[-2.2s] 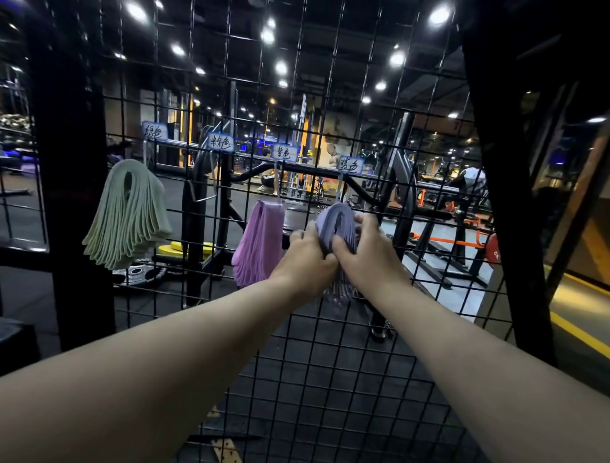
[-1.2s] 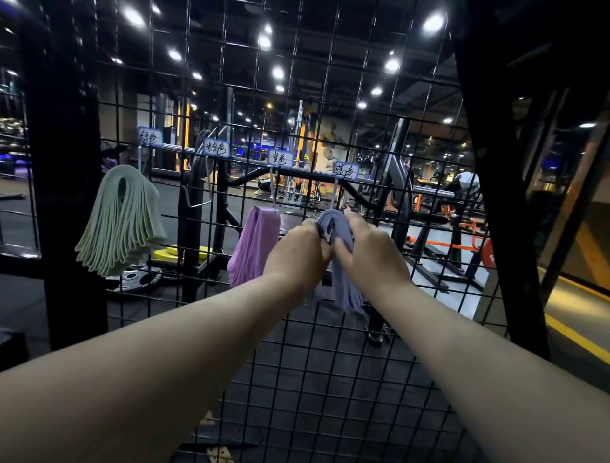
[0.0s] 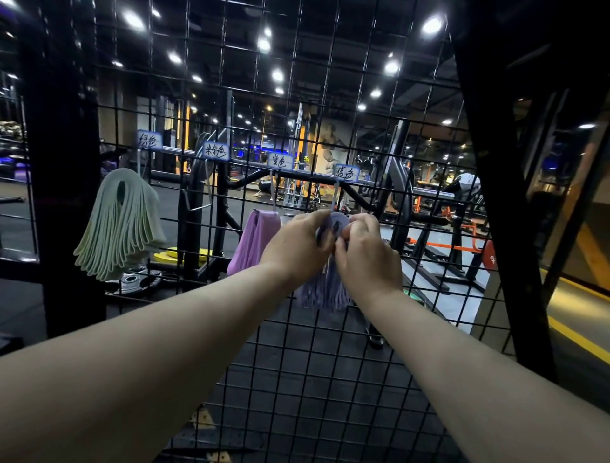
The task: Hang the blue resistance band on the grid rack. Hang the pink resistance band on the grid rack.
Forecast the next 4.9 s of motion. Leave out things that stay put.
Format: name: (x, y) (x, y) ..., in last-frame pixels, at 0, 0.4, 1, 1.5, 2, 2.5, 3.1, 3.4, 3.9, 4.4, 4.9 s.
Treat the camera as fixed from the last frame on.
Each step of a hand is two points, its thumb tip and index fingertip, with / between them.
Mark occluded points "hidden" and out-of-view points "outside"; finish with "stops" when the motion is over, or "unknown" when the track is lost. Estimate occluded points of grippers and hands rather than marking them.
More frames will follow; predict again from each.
bundle of blue resistance bands: (330, 262) (330, 262) (328, 261) (324, 258) (322, 255) (309, 262) stops
left hand: (331, 227)/(333, 209) (333, 231)/(332, 221) (327, 214)/(329, 218) (319, 239)/(321, 226) (308, 280)/(308, 286) (290, 329)/(288, 352) outside outside outside outside outside
right hand: (340, 233)/(350, 233) (339, 236)/(347, 226) (343, 216)/(340, 219) (327, 239)/(341, 218) (321, 270)/(342, 243) (313, 312)/(334, 298) outside outside outside outside outside

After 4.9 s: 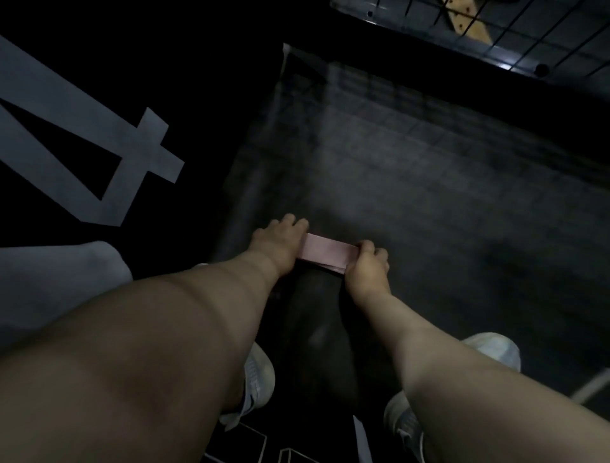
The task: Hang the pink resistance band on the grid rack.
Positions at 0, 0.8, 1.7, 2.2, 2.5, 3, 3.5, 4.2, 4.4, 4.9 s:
left hand: (291, 246)/(303, 225) (342, 235)/(332, 223) unknown
right hand: (361, 259)/(360, 247) (318, 273)/(327, 215) unknown

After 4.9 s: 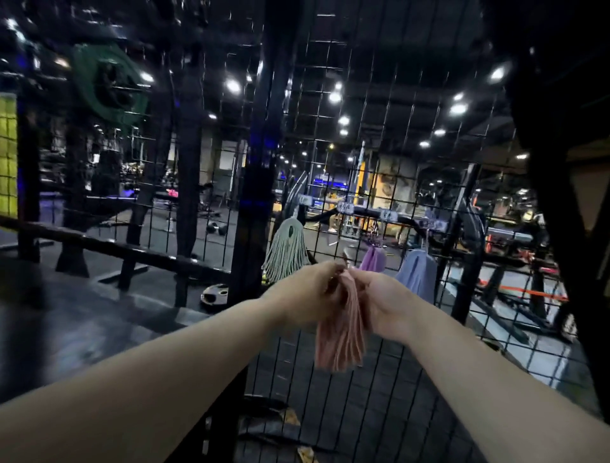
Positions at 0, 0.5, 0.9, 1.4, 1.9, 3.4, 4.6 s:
bundle of pink resistance bands: (343, 323) (330, 289) (326, 271) (329, 248) (329, 252) (333, 266) (336, 255)
left hand: (346, 286)/(350, 269) (323, 260)/(325, 252) (324, 233)/(321, 237) (328, 215)/(322, 218) (327, 225)/(322, 228) (331, 246)/(332, 251) (332, 270)/(339, 273)
right hand: (348, 267)/(328, 285) (337, 246)/(323, 259) (323, 233)/(331, 239) (327, 214)/(335, 220) (330, 223)/(336, 226) (337, 233)/(340, 236) (323, 258)/(345, 253)

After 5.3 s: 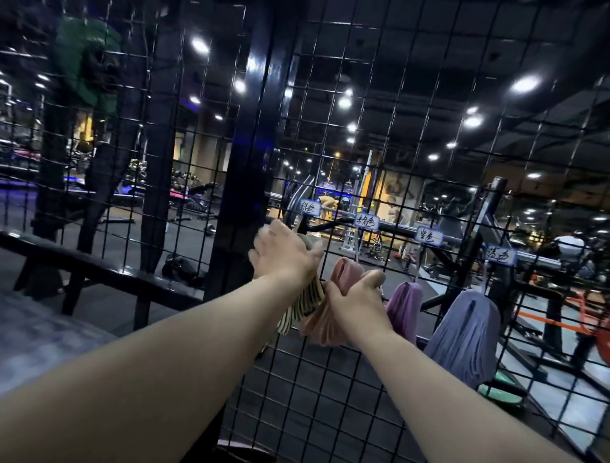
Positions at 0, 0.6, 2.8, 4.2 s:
bundle of pink resistance bands: (334, 301) (332, 302) (347, 289) (338, 298)
bundle of green resistance bands: (301, 282) (291, 270) (272, 274) (272, 274)
left hand: (319, 240)/(281, 230) (308, 258)/(287, 241) (355, 292)/(345, 303) (317, 341)/(334, 328)
right hand: (328, 278)/(361, 277) (340, 268)/(358, 267) (332, 326)/(340, 302) (312, 340)/(322, 335)

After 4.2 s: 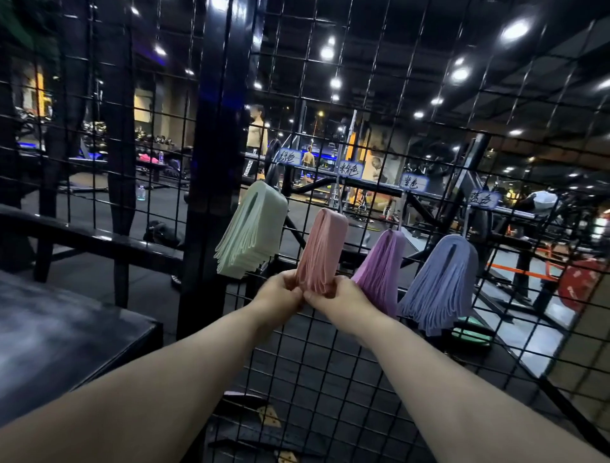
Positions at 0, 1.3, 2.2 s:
bundle of blue resistance bands: (442, 283) (460, 278) (461, 276)
left hand: (302, 294)/(318, 281) (448, 275)/(445, 241) (432, 305)/(445, 267)
right hand: (297, 293)/(307, 288) (453, 277)/(481, 277) (455, 283)/(472, 294)

